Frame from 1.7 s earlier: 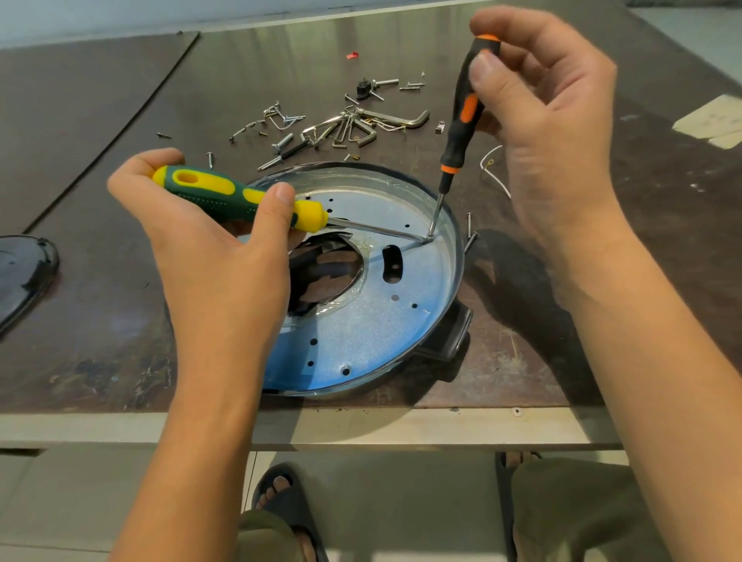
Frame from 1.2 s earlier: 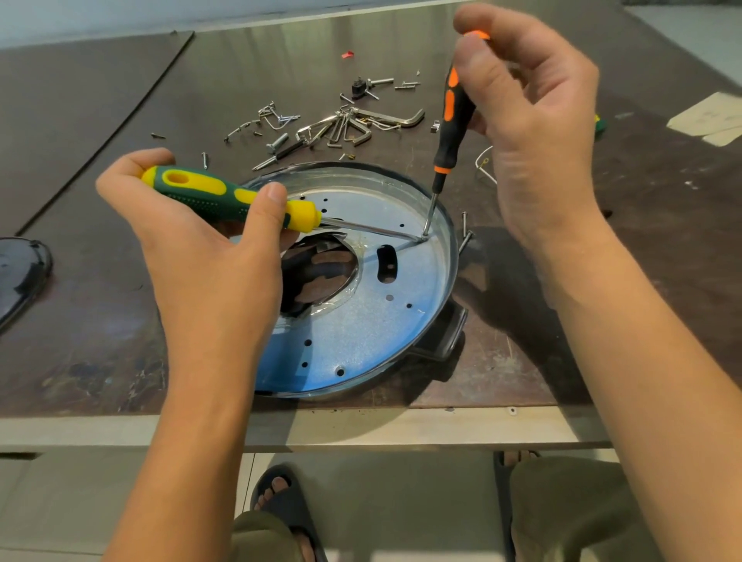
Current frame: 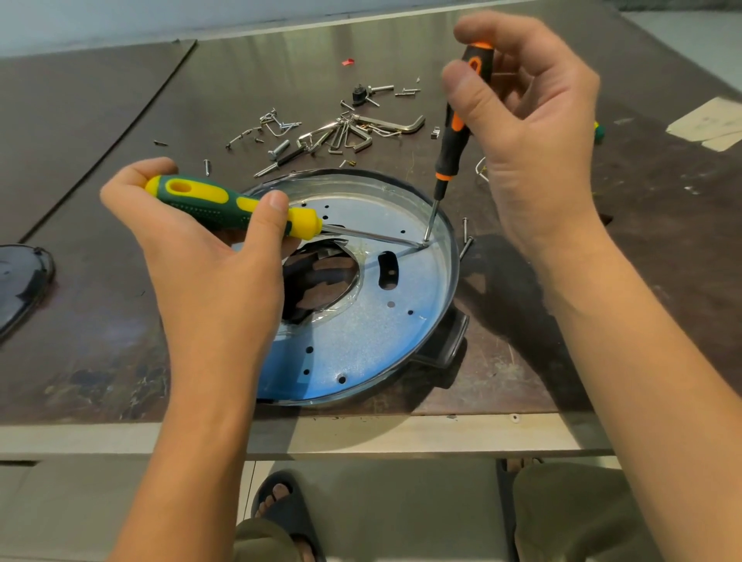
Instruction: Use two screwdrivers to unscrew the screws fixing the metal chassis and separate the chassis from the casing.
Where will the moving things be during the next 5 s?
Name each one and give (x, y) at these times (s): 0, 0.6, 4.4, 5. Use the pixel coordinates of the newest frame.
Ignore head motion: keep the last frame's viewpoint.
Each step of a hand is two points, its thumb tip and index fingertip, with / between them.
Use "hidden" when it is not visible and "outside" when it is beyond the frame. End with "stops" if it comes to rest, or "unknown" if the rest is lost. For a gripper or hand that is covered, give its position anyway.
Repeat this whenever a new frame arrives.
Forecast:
left hand: (288, 181)/(239, 214) (278, 192)/(186, 164) unknown
right hand: (453, 74)/(459, 45) (462, 76)/(459, 48) (489, 53)/(472, 27) (442, 93)/(453, 23)

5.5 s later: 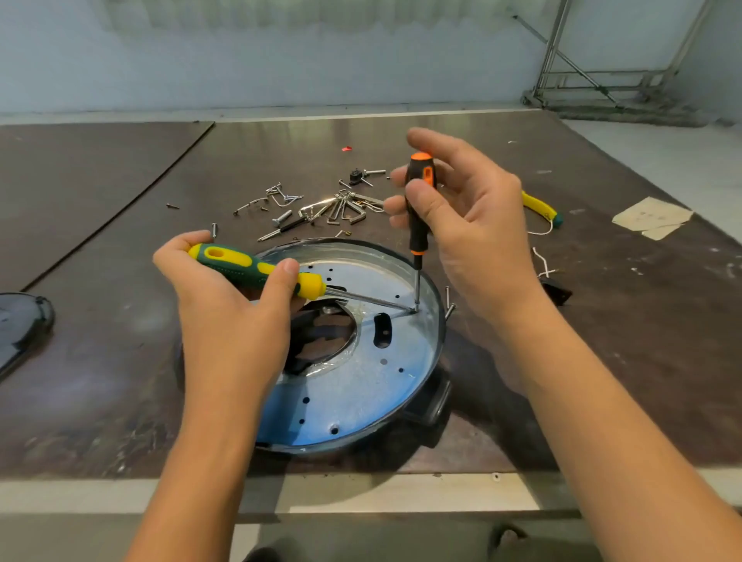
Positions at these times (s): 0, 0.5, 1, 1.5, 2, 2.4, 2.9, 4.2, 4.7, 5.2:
green and yellow screwdriver: (276, 278) (275, 276) (275, 276) (221, 262) (125, 358) (178, 355) (202, 358) stops
black and orange screwdriver: (419, 229) (419, 287) (419, 271) (470, 289) (493, 338) (495, 319) (457, 273) (403, 293) (409, 374) (487, 233)
round blue metal chassis: (320, 340) (320, 340) (320, 340) (320, 340) (308, 340) (326, 306) (292, 229) (136, 307) stops
black plastic ring casing: (327, 357) (327, 357) (327, 357) (327, 357) (327, 357) (327, 357) (327, 357) (348, 355) (343, 332) (371, 220)
left hand: (292, 260)/(220, 235) (288, 256)/(216, 232) (285, 255)/(212, 231) (241, 245)/(151, 234) (134, 373)/(120, 358) (188, 381)/(187, 352) (272, 369)/(278, 335) (313, 435)/(295, 372) (308, 398)/(248, 306) (277, 376)/(307, 345)
right hand: (409, 191)/(408, 148) (407, 306)/(409, 293) (416, 273)/(419, 283) (454, 299)/(456, 302) (418, 263)/(432, 293) (454, 287)/(449, 270) (413, 234)/(421, 218) (352, 318)/(379, 308) (387, 402)/(413, 379) (430, 279)/(490, 259)

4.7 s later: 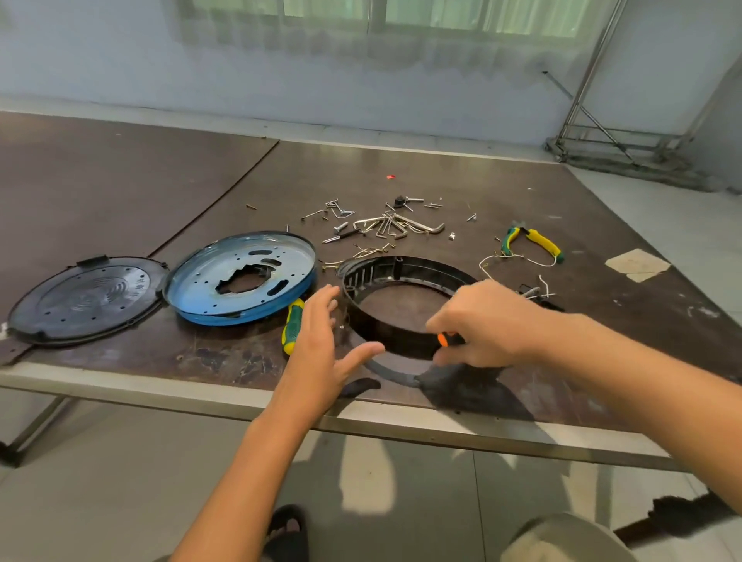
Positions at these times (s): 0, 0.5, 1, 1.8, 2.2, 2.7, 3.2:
black and orange screwdriver: (449, 340) (511, 254) (565, 265) (508, 311) (440, 377) (445, 324) (501, 326)
black plastic ring casing: (410, 306) (446, 238) (520, 233) (503, 272) (438, 332) (428, 301) (427, 303)
left hand: (384, 344)/(342, 284) (345, 339)/(366, 322) (456, 316)/(457, 306) (358, 288)/(366, 279) (315, 284)/(325, 289) (350, 303)/(335, 280) (347, 303)/(340, 284)
right hand: (431, 358)/(452, 342) (472, 278)/(511, 270) (524, 281)/(557, 275) (483, 329)/(515, 318) (429, 383)/(449, 377) (419, 332)/(417, 312) (497, 293)/(501, 277)

